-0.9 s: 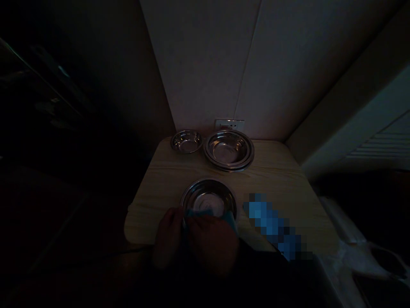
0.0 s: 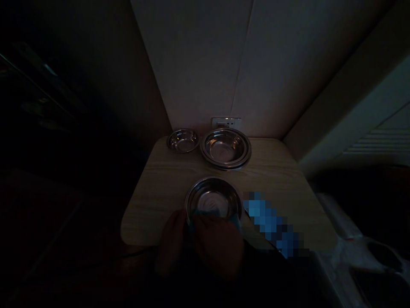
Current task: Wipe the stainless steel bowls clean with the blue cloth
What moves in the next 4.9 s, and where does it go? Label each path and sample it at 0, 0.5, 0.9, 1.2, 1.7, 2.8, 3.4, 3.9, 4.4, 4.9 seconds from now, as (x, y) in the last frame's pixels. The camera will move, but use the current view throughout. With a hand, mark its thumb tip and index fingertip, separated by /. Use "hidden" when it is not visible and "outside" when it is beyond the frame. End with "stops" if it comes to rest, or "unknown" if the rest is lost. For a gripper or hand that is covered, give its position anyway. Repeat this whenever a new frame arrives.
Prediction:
blue cloth: (213, 221) (209, 219) (221, 224) (211, 224) (212, 227) (211, 224) (205, 234) (208, 233) (212, 228) (205, 223)
left hand: (183, 208)/(188, 211) (186, 210)/(189, 214) (185, 211)/(187, 216) (183, 211)/(185, 219) (184, 212)/(185, 219) (186, 211)/(187, 219) (186, 210)/(188, 218) (185, 207)/(188, 215) (185, 207)/(189, 215) (185, 207)/(190, 211)
right hand: (193, 231)/(191, 222) (193, 229)/(191, 220) (201, 240)/(198, 235) (194, 236)/(191, 229) (193, 236)/(189, 232) (189, 239)/(190, 226) (200, 212)/(201, 206) (198, 217)/(196, 214) (199, 240)/(196, 231) (192, 231)/(188, 214)

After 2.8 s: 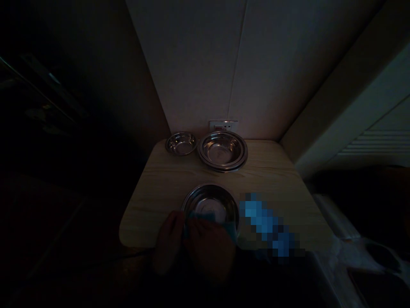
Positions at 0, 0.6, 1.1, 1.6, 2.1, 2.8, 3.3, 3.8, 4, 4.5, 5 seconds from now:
stainless steel bowl: (210, 212) (210, 209) (209, 208) (212, 208) (212, 208) (212, 206) (212, 204) (205, 198) (209, 201) (212, 208) (209, 208)
blue cloth: (209, 225) (203, 235) (206, 234) (209, 229) (203, 224) (206, 223) (206, 219) (206, 217) (213, 219) (220, 226) (216, 226)
left hand: (185, 212)/(186, 221) (184, 211)/(186, 219) (183, 209)/(187, 216) (184, 209)/(188, 216) (184, 209)/(188, 212) (185, 209)/(188, 215) (181, 211)/(188, 210) (186, 210)/(188, 215) (188, 213)/(189, 215) (186, 211)/(186, 211) (186, 212)/(186, 219)
right hand: (187, 240)/(188, 227) (198, 213)/(199, 208) (196, 218)/(194, 215) (196, 241)/(195, 232) (190, 232)/(186, 215) (193, 238)/(187, 221) (193, 224)/(190, 217) (190, 225)/(188, 220) (193, 228)/(192, 224) (197, 239)/(195, 231) (198, 238)/(194, 230)

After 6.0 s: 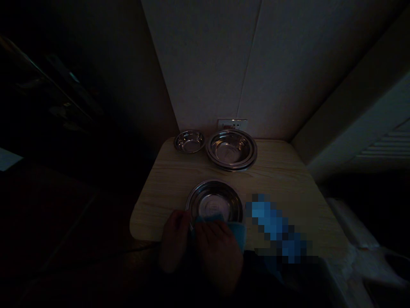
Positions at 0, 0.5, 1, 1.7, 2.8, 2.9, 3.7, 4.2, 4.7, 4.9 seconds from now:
stainless steel bowl: (215, 209) (216, 208) (215, 210) (213, 209) (218, 213) (217, 214) (214, 212) (217, 217) stops
blue cloth: (218, 228) (221, 227) (223, 228) (224, 226) (229, 227) (224, 228) (222, 227) (225, 230) (229, 228) (218, 227)
left hand: (192, 209)/(190, 218) (192, 209)/(192, 218) (191, 207)/(191, 215) (187, 217)/(189, 221) (190, 208)/(193, 216) (191, 209)/(193, 217) (189, 220)/(192, 222) (191, 211)/(194, 221) stops
right hand: (199, 235)/(196, 231) (202, 238)/(198, 232) (206, 243)/(201, 237) (203, 240)/(200, 237) (208, 249)/(207, 243) (201, 244)/(202, 240) (199, 244)/(199, 237) (201, 247)/(202, 241) (207, 251)/(205, 244) (196, 241)/(195, 234)

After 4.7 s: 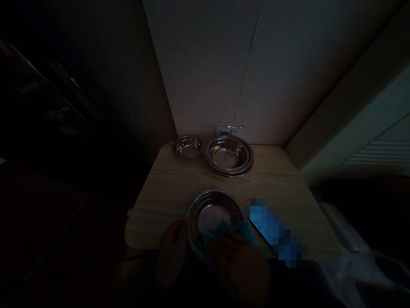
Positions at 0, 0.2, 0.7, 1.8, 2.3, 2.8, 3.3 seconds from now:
blue cloth: (227, 234) (216, 234) (220, 233) (218, 235) (217, 235) (222, 234) (223, 253)
right hand: (206, 259)/(204, 252) (194, 248)/(193, 241) (200, 254)/(199, 246) (208, 231)/(202, 234) (206, 235)/(202, 237) (212, 218)/(207, 218) (214, 242)/(211, 246)

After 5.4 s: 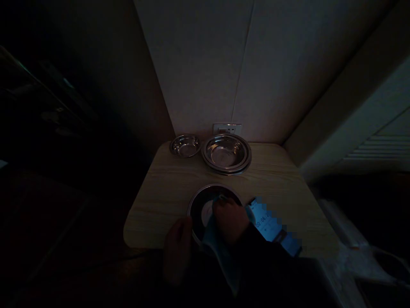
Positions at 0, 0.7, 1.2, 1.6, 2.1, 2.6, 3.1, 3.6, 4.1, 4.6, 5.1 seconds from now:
stainless steel bowl: (216, 216) (215, 214) (214, 209) (209, 209) (207, 216) (208, 215) (211, 216) stops
blue cloth: (219, 236) (204, 246) (203, 228) (220, 225) (224, 229) (217, 233) (218, 233) (223, 232) (210, 231) (209, 228) (218, 229)
left hand: (190, 216)/(194, 227) (188, 216)/(193, 219) (187, 220)/(191, 220) (187, 222)/(191, 228) (180, 213)/(183, 219) (187, 226)/(188, 234) (188, 222)/(188, 232) (186, 220)/(187, 229) (186, 222)/(187, 229) (186, 219)/(189, 227) (186, 216)/(189, 224)
right hand: (217, 208)/(213, 211) (197, 220)/(187, 212) (195, 232)/(186, 222) (204, 241)/(201, 240) (203, 248)/(199, 249) (198, 245)/(191, 241) (198, 247)/(193, 241) (202, 253)/(198, 245) (193, 242)/(188, 234) (194, 239)/(192, 230) (203, 248)/(204, 244)

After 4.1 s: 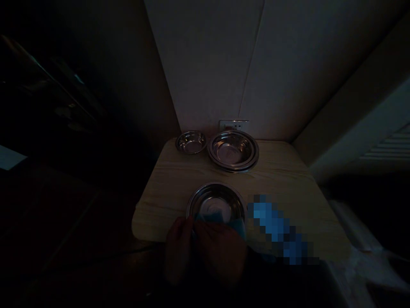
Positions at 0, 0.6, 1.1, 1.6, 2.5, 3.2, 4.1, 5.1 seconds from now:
blue cloth: (217, 228) (215, 224) (225, 227) (216, 226) (212, 223) (220, 226) (229, 225) (209, 216)
left hand: (193, 217)/(194, 224) (193, 215)/(196, 223) (193, 212)/(196, 220) (191, 211)/(194, 216) (192, 210)/(194, 216) (192, 204)/(194, 212) (193, 210)/(196, 217) unknown
right hand: (199, 238)/(195, 229) (201, 235)/(198, 225) (210, 244)/(210, 240) (206, 244)/(198, 235) (199, 239)/(190, 227) (203, 233)/(196, 230) (212, 241)/(205, 237) (192, 223)/(190, 220)

